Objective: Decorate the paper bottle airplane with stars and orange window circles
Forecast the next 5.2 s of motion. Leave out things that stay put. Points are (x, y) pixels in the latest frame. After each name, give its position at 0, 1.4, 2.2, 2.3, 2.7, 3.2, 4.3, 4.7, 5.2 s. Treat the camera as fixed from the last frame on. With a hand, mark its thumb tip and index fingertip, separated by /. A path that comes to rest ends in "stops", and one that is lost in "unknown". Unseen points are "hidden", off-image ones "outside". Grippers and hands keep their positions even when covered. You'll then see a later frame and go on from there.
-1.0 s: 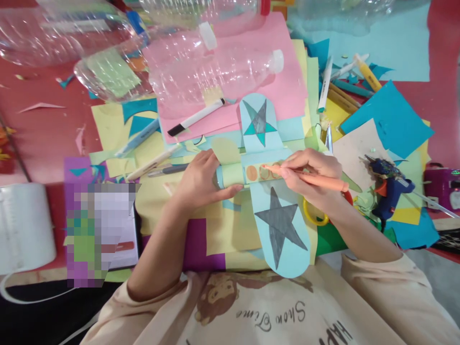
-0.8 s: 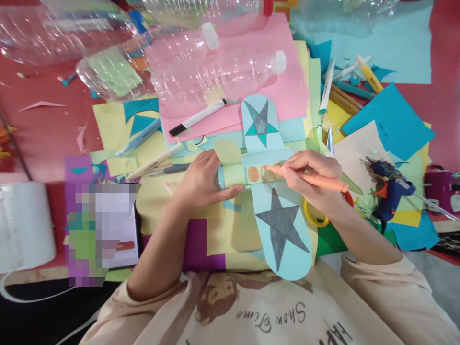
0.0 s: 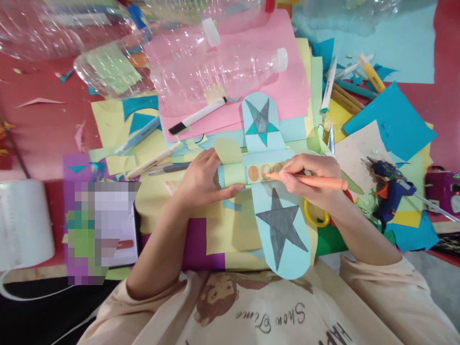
light blue paper bottle airplane with stars: (264, 173) (264, 173) (265, 173) (265, 173) (264, 173) (264, 173) (265, 154) (265, 149) (265, 150)
orange marker pen: (308, 180) (308, 175) (310, 179) (310, 180) (309, 174) (309, 178) (327, 156) (320, 134) (313, 140)
left hand: (244, 186)/(236, 160) (245, 185)/(237, 160) (244, 185)/(237, 159) (244, 185)/(237, 160) (244, 185)/(236, 160) (244, 186)/(235, 160) (242, 164)/(232, 141) (243, 154)/(234, 136) (242, 159)/(232, 137)
right hand: (280, 176)/(292, 187) (280, 168)/(289, 179) (282, 175)/(296, 186) (281, 176)/(296, 187) (283, 168)/(291, 179) (280, 174)/(295, 186) (305, 140)/(299, 147) (286, 122)/(296, 139) (281, 126)/(298, 145)

